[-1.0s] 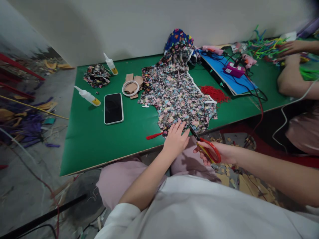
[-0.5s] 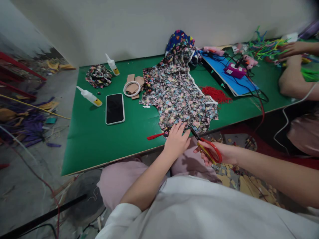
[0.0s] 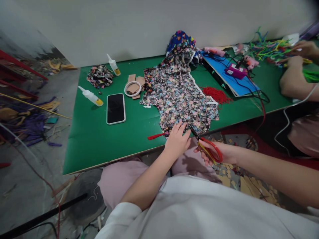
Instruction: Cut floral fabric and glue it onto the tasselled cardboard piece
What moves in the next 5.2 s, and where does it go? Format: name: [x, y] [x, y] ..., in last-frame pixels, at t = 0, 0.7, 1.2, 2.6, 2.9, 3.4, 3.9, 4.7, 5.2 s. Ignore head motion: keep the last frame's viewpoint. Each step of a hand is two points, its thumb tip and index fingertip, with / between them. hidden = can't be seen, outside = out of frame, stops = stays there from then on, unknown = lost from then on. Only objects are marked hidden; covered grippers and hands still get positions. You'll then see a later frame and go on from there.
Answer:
right hand: [199, 141]/[196, 151] [198, 140]/[196, 151] [197, 143]/[196, 151] [198, 140]/[196, 151] [198, 140]/[196, 151] [198, 140]/[197, 151] [198, 139]/[196, 152] [194, 141]/[197, 151] [193, 139]/[194, 148]

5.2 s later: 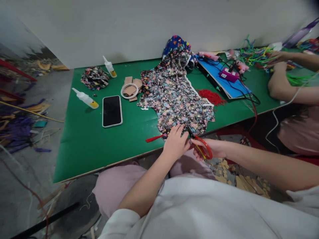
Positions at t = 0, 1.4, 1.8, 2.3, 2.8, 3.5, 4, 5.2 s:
right hand: [190, 140]/[192, 149] [192, 141]/[193, 149] [194, 135]/[192, 150] [192, 136]/[193, 149] [192, 136]/[192, 149] [192, 130]/[193, 147] [192, 130]/[194, 145] [191, 128]/[192, 143]

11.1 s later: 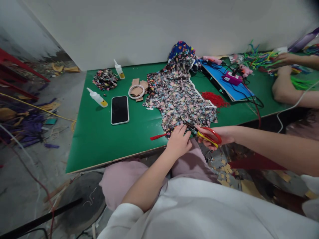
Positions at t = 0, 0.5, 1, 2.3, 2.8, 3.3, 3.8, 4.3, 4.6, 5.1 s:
red and yellow handled scissors: [201, 133] [205, 124] [204, 118] [201, 115] stops
right hand: [197, 127]/[201, 143] [200, 128]/[209, 132] [199, 123]/[211, 124] [198, 122]/[209, 124] [197, 122]/[208, 123] [197, 123]/[209, 123] [196, 121]/[208, 122] stops

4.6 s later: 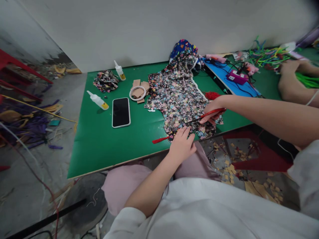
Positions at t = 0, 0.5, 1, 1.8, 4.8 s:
right hand: [200, 123]/[214, 124] [200, 122]/[214, 124] [200, 123]/[214, 124] [201, 130]/[210, 119] [202, 127]/[205, 116]

